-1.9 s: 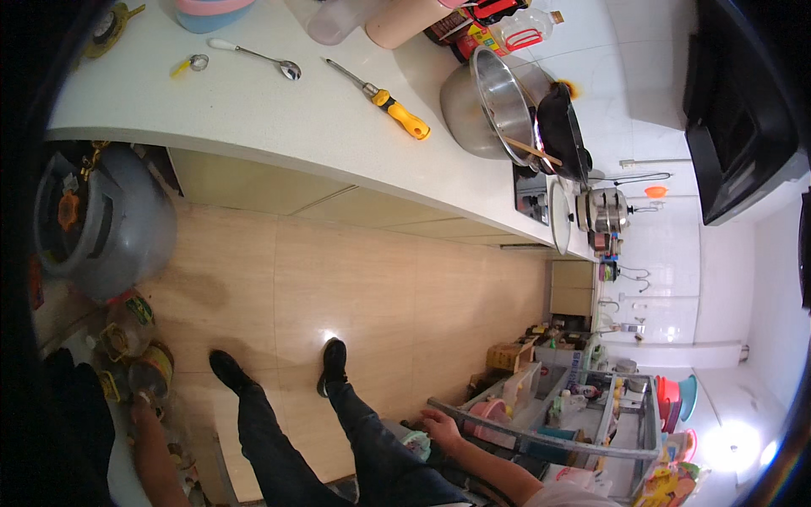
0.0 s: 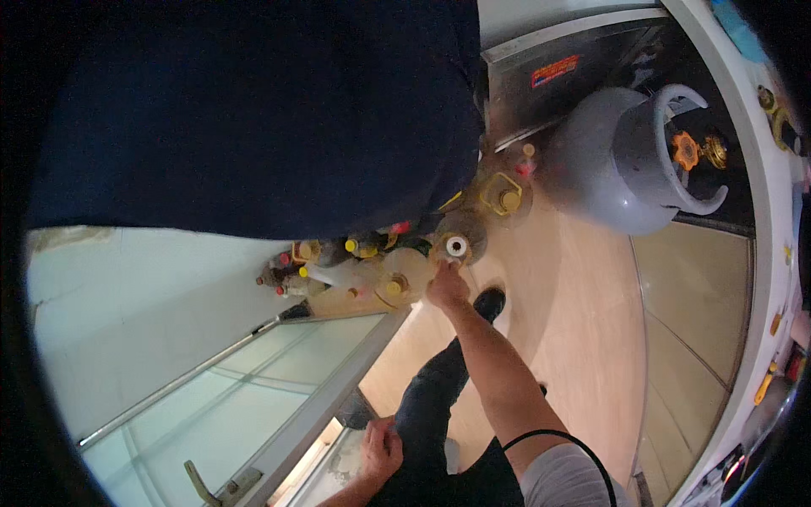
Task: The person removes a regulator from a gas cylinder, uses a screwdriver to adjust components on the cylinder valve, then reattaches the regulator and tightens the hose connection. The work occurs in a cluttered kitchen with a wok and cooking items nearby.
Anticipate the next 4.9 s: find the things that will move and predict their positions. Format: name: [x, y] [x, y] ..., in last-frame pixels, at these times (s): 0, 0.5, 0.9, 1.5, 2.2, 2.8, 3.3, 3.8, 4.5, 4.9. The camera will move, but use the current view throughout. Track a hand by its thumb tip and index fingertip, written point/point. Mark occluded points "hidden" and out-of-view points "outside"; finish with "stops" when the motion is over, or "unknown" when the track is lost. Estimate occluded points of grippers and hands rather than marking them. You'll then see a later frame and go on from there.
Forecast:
large clear cooking oil bottle: [459, 240] [561, 383] hidden hidden hidden hidden hidden outside [715, 491] [719, 485]
left hand: [389, 433]/[389, 421] [445, 418]/[449, 404] [615, 463]/[626, 448] [719, 478]/[719, 472] unknown
right hand: [429, 283]/[443, 263] [553, 418]/[552, 414] unknown

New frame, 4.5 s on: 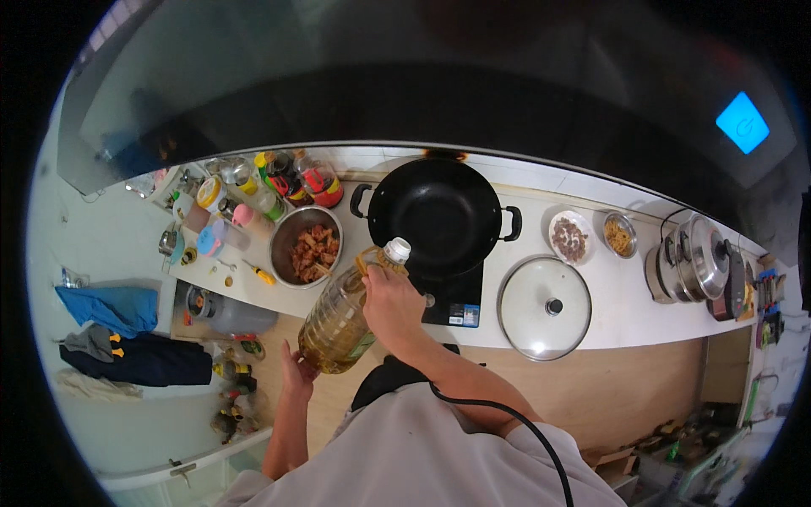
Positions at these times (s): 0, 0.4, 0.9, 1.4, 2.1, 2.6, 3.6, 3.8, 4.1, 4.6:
large clear cooking oil bottle: [347, 314] [341, 309] [345, 311] [342, 317] [336, 331] [336, 360] [267, 381] [260, 381] stops
left hand: [283, 340]/[307, 347] [276, 336]/[300, 345] [281, 335]/[305, 344] [284, 342]/[307, 348] [289, 354]/[313, 355] [312, 392]/[333, 378] outside outside outside [334, 498]/[340, 497]
right hand: [369, 280]/[372, 278] [371, 276]/[375, 274] [368, 278]/[371, 274] [358, 291]/[362, 286] [337, 317]/[341, 313] [290, 360]/[302, 365] [260, 391]/[267, 383] [259, 390]/[260, 381] [257, 396]/[257, 387] [254, 357]/[248, 351]

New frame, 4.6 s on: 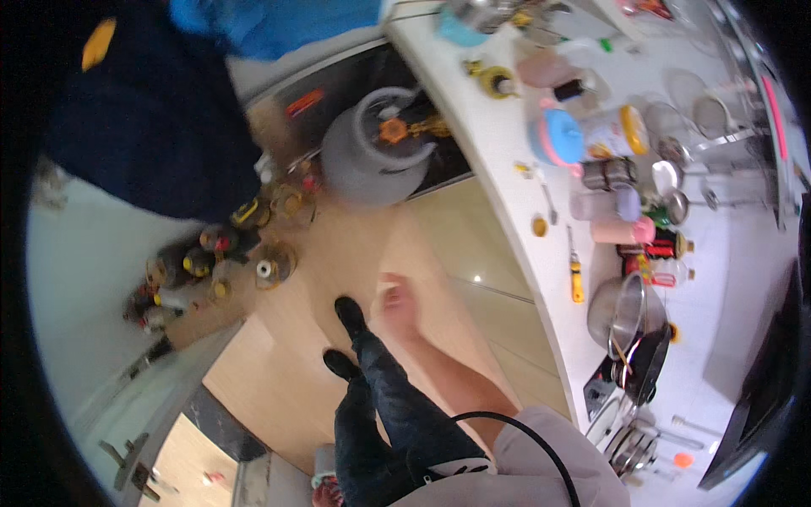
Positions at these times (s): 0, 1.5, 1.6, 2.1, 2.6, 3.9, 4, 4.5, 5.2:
small yellow bottle cap: [539, 226] [267, 264] stops
grey gas cylinder: [378, 152] [378, 152] [378, 152] [378, 152] [378, 152] [378, 152] [378, 152] [385, 155] [365, 190]
orange valve handwheel: [393, 129] [393, 129] [393, 129] [393, 129] [393, 129] [393, 129] [393, 129] [393, 129] [378, 173]
brass regulator with blue centre: hidden hidden hidden hidden hidden [436, 138] [436, 138] [436, 138] [430, 158]
left hand: [326, 485]/[325, 480] [272, 442]/[266, 432] [271, 441]/[266, 431] [250, 420]/[247, 409] [264, 362]/[262, 351] [353, 207]/[343, 204] [368, 165]/[347, 166] [381, 160]/[359, 154] [354, 216]/[332, 204]
right hand: [389, 293]/[390, 277] [273, 275]/[273, 269] [275, 275]/[276, 270] [306, 309]/[316, 300] [569, 427]/[574, 424] [510, 380]/[506, 383] [478, 325]/[473, 330] [413, 172]/[408, 176] [393, 231]/[394, 222]

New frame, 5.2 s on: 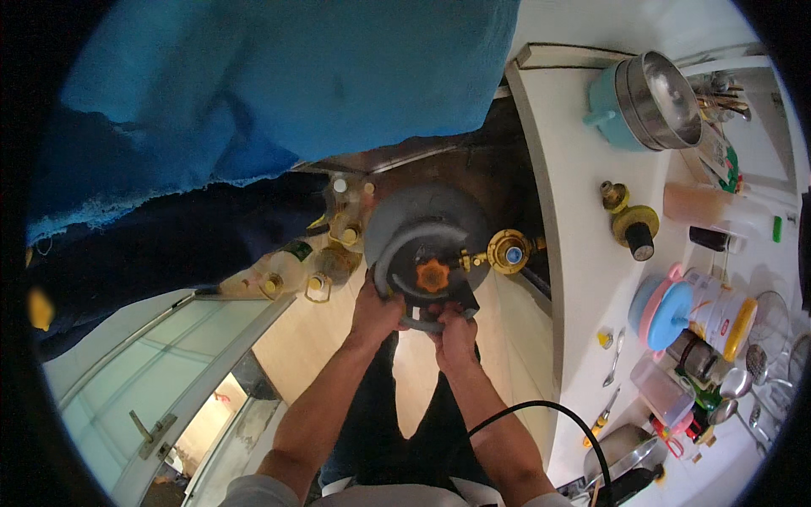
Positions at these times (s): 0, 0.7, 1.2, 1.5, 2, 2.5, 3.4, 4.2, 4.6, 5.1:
orange valve handwheel: [432, 275] [426, 270] [428, 270] [430, 273] [427, 271] [426, 270] [429, 265] [421, 274] [411, 291] [412, 290]
brass regulator with blue centre: [508, 251] [506, 253] [506, 253] [506, 253] [506, 253] [506, 253] [504, 249] [491, 245] [479, 260] [484, 263]
left hand: [401, 294]/[385, 264] [434, 285]/[439, 256] [436, 283]/[434, 260] [437, 287]/[433, 252] [442, 291]/[431, 266] [437, 290]/[427, 267] [423, 292]/[426, 258] [422, 282]/[408, 256] [414, 300]/[401, 277] [412, 302]/[407, 279]
right hand: [440, 316]/[445, 306] [491, 325]/[495, 309] [494, 287]/[494, 275] [489, 303]/[486, 289] [485, 311]/[481, 297] [479, 318]/[478, 306] [461, 324]/[450, 318] [408, 301]/[404, 294] [398, 323]/[394, 321] [402, 326]/[404, 329]

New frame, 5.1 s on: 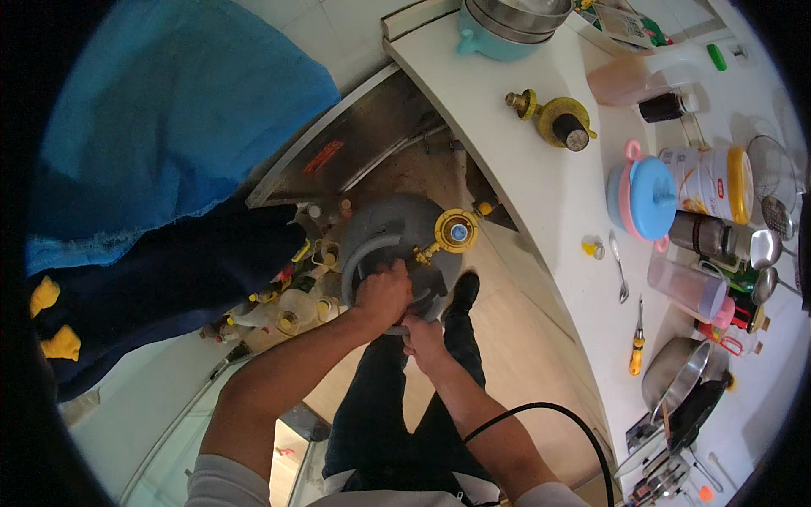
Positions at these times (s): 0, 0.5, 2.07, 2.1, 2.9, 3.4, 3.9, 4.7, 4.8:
grey gas cylinder: [399, 257] [398, 263] [418, 278] stops
yellow-handled screwdriver: [637, 345] [637, 345] [503, 275] stops
left hand: [405, 292]/[393, 272] [399, 295]/[383, 263] [474, 211]/[474, 214] stops
right hand: [404, 318]/[407, 320] [568, 362]/[578, 347] [511, 288]/[495, 296] [512, 288]/[495, 296] [519, 284]/[501, 296] [513, 286]/[509, 289] [520, 283]/[506, 289] [523, 285]/[511, 286] [524, 284]/[503, 293]

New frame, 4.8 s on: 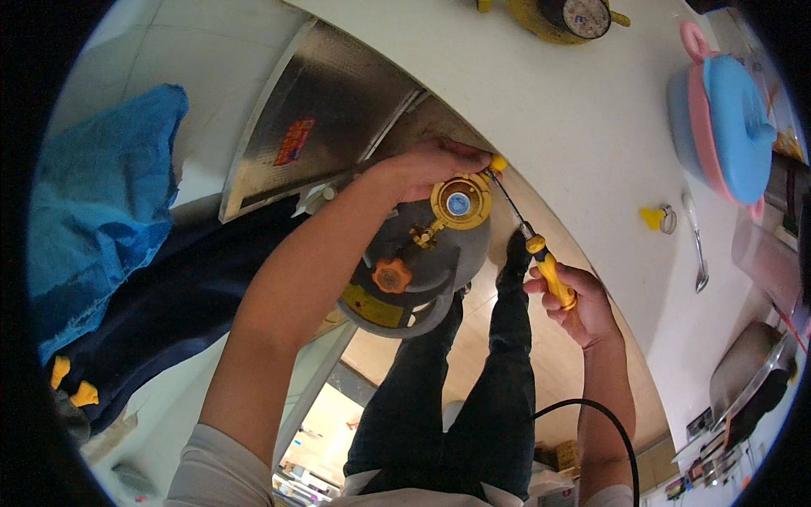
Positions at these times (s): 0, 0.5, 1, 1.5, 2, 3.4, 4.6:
yellow-handled screwdriver: [536, 245] [551, 234] [550, 236] stops
right hand: [565, 257]/[541, 268] [556, 264]/[567, 246] [586, 265]/[585, 257] [583, 274]/[576, 269] [584, 267]/[578, 263] [582, 270]/[580, 258] [575, 265]/[564, 263]

